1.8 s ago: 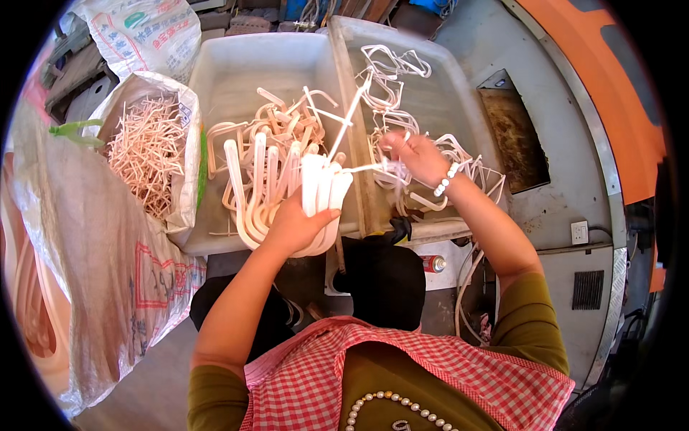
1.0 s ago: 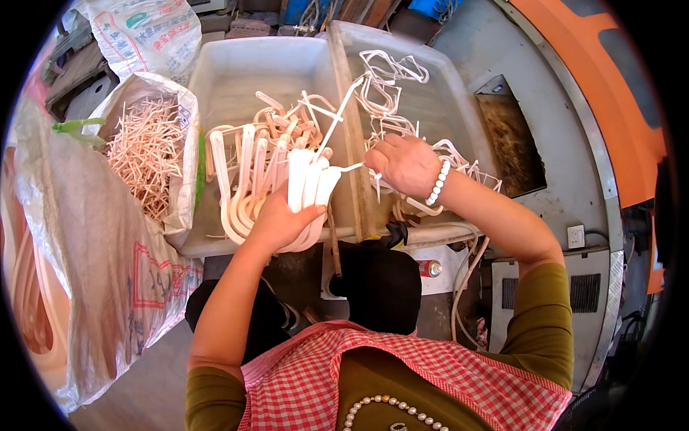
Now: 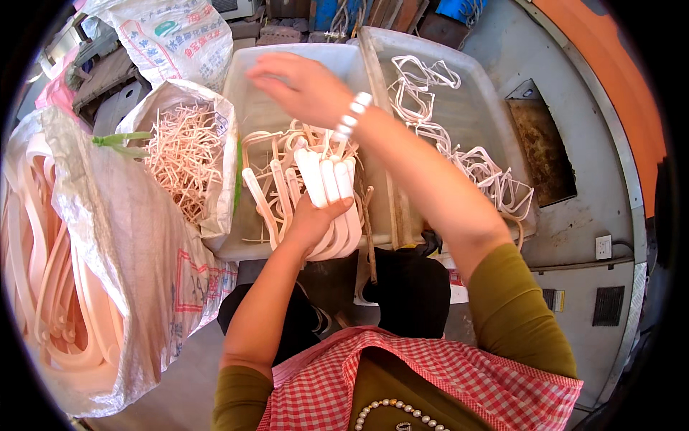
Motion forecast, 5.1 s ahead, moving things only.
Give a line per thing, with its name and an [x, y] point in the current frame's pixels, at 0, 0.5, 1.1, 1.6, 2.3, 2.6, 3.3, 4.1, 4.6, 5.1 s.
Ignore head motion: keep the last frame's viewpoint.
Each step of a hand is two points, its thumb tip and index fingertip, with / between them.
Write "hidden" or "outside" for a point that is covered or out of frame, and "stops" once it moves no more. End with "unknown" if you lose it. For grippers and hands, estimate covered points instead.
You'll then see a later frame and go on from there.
bunch of pale pink U-shaped plastic handles: [315, 203] [303, 188] [318, 191] [322, 193] [307, 185] [315, 183] [326, 194] [360, 205] [377, 201] [374, 206]
black and yellow wiping glove: [431, 241] [431, 241] [431, 241] [431, 241] [431, 241] [431, 241] hidden hidden [420, 248] [418, 192]
thin pink plastic sprue: [328, 138] [379, 155] [403, 198] [411, 169] [237, 83] hidden hidden hidden hidden hidden
thin pink plastic sprue: hidden [314, 151] [333, 157] [340, 164] [325, 154] [361, 153] [317, 1] hidden hidden hidden
left hand: [348, 200]/[342, 186] [342, 205]/[324, 182] [359, 210]/[342, 189] [364, 217]/[346, 192] [353, 206]/[336, 188] [357, 215]/[344, 197] [346, 181]/[341, 169] [379, 200]/[373, 185] [394, 199]/[385, 184] [399, 212]/[398, 189]
right hand: [258, 96]/[254, 71] [387, 157]/[396, 154] [406, 203]/[393, 180] [405, 163]/[404, 176] [292, 62]/[316, 32] [345, 121]/[339, 127] [373, 31]/outside [398, 182]/[377, 180] [425, 249]/[432, 251] [402, 201]/[405, 191]

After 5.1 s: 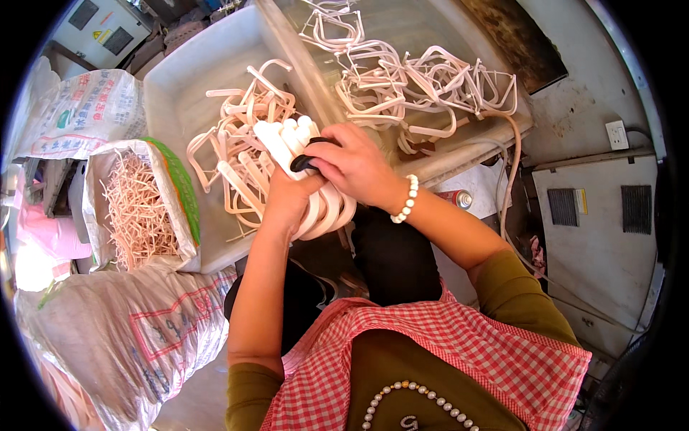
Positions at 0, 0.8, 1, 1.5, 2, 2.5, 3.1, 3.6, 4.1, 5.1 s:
bunch of pale pink U-shaped plastic handles: [296, 178] [297, 193] [297, 182] [294, 181] [296, 186] [280, 224] [273, 277] [263, 306] [283, 305] [304, 281]
black and yellow wiping glove: [309, 157] [306, 164] [333, 135] [398, 184] [411, 180] stops
left hand: [326, 173]/[319, 145] [325, 182]/[315, 157] [325, 178]/[314, 156] [317, 176]/[307, 155] [262, 160]/[298, 151] [277, 212]/[282, 186] [251, 299]/[252, 266] [253, 317]/[248, 285] [276, 298]/[275, 267] [307, 286]/[300, 250]
right hand: [320, 161]/[316, 151] [313, 164]/[313, 158] [333, 117]/[335, 112] [394, 191]/[401, 184] [305, 201]/[285, 172] [301, 239]/[276, 220] [311, 274]/[291, 249] [299, 319]/[267, 286] [310, 330]/[278, 301] [316, 302]/[296, 275]

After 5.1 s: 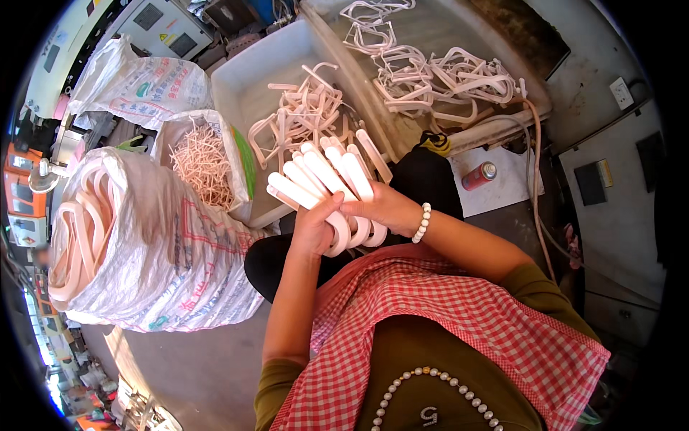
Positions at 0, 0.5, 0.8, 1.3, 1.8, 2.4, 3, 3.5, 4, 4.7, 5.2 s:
bunch of pale pink U-shaped plastic handles: [336, 194] [329, 147] [341, 144] [347, 142] [358, 148] [354, 144] [358, 150] stops
black and yellow wiping glove: [434, 143] [434, 143] [434, 143] [429, 148] [328, 94] [336, 74] [341, 102] [352, 90] [355, 93] [369, 88] [349, 95]
left hand: [337, 194]/[336, 173] [343, 140]/[339, 126] [348, 132]/[347, 122] [345, 133]/[355, 125] [364, 133]/[373, 123] [369, 138]/[372, 127] [368, 140]/[373, 132] [364, 139]/[372, 133] [376, 151]/[374, 134] [369, 144]/[369, 131] [364, 140]/[367, 133]
right hand: [344, 208]/[331, 192] [337, 165]/[335, 158] [365, 140]/[365, 146] [434, 148]/[437, 142] [338, 100]/[333, 90] [337, 79]/[336, 74] [347, 111]/[338, 98] [349, 92]/[346, 88] [350, 94]/[350, 89] [365, 84]/[361, 82] [359, 115]/[345, 102]

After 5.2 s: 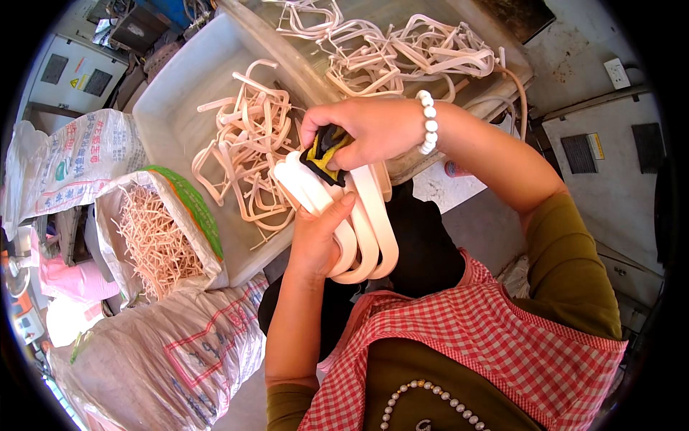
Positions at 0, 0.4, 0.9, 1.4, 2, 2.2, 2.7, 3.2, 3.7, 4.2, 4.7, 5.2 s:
bunch of pale pink U-shaped plastic handles: [344, 213] [344, 215] [347, 216] [346, 218] [340, 207] [340, 207] [343, 205] [305, 202] [287, 271] [319, 307] [321, 311] [317, 338]
black and yellow wiping glove: [325, 153] [317, 152] [319, 154] [304, 158] [402, 104] [405, 155] [421, 157] hidden hidden hidden hidden hidden
left hand: [352, 197]/[350, 178] [352, 196]/[349, 175] [352, 198]/[352, 178] [352, 195]/[353, 173] [348, 200]/[347, 173] [345, 202]/[344, 174] [351, 200]/[347, 173] [244, 223]/[246, 208] [194, 303]/[261, 236] [278, 370]/[346, 268] [272, 346]/[359, 277] [360, 400]/[379, 327]
right hand: [339, 165]/[312, 145] [324, 160]/[312, 134] [328, 165]/[309, 145] [306, 164]/[290, 148] [394, 94]/[396, 88] [404, 157]/[405, 139] [354, 207]/[335, 189] [333, 185]/[318, 172] [325, 287]/[307, 279] [286, 315]/[270, 297] [297, 327]/[277, 300] [323, 349]/[291, 308]

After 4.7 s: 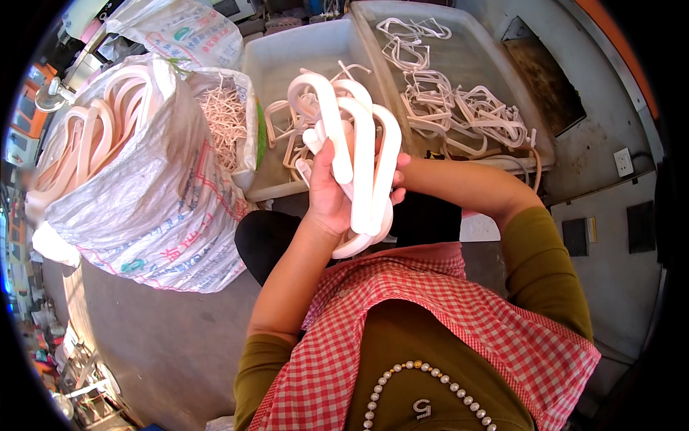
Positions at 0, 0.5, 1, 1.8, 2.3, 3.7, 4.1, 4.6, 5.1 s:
bunch of pale pink U-shaped plastic handles: [350, 159] [343, 162] [283, 159] [61, 91] [102, 91] [124, 132] [116, 135] [109, 130] [87, 247]
left hand: [318, 139]/[389, 135] [361, 184]/[393, 149] [366, 248]/[371, 160] [100, 43]/[101, 27] [119, 126]/[117, 109] [151, 144]/[155, 130] [132, 137]/[147, 124] [115, 126]/[135, 119] [94, 258]/[106, 239]
right hand: [326, 164]/[310, 167] [336, 183]/[315, 180] [350, 226]/[301, 189] [192, 154]/[166, 134] [181, 109]/[172, 110] [197, 60]/[188, 58] [187, 107]/[198, 98] [162, 75]/[165, 84] [91, 150]/[96, 165]

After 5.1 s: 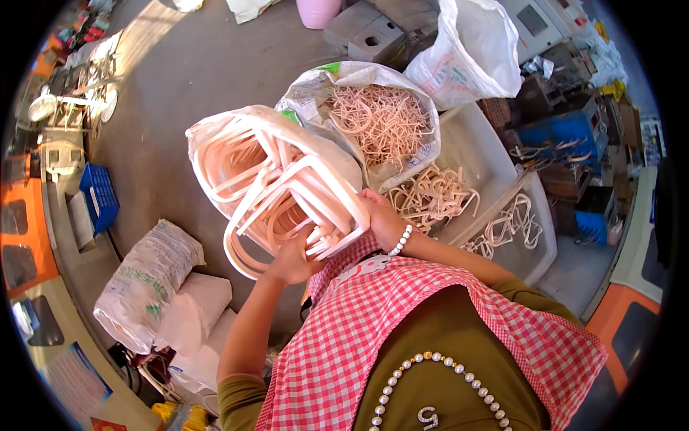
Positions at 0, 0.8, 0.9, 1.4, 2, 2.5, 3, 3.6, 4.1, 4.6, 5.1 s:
bunch of pale pink U-shaped plastic handles: [299, 213] [284, 200] [282, 203] [268, 208] [291, 207] [286, 206] [282, 207] stops
single pale pink U-shaped plastic handle: hidden hidden hidden hidden hidden hidden hidden [358, 173] [358, 171] [390, 156] [362, 148]
left hand: [323, 263]/[316, 227] [322, 241]/[305, 186] [323, 239]/[301, 183] [336, 232]/[308, 178] [232, 201]/[234, 186] [182, 228]/[214, 185] [254, 198]/[251, 191] [257, 199]/[258, 195] [225, 200]/[228, 194] [253, 213]/[261, 212] [254, 210]/[260, 211]
right hand: [356, 194]/[349, 200] [361, 155]/[352, 171] [360, 154]/[358, 172] [305, 168]/[306, 158] [293, 175]/[303, 171] [287, 172]/[305, 171] [293, 170]/[296, 170] [290, 175]/[292, 171] [292, 164]/[294, 161] [317, 144]/[319, 140] [311, 140]/[300, 130]

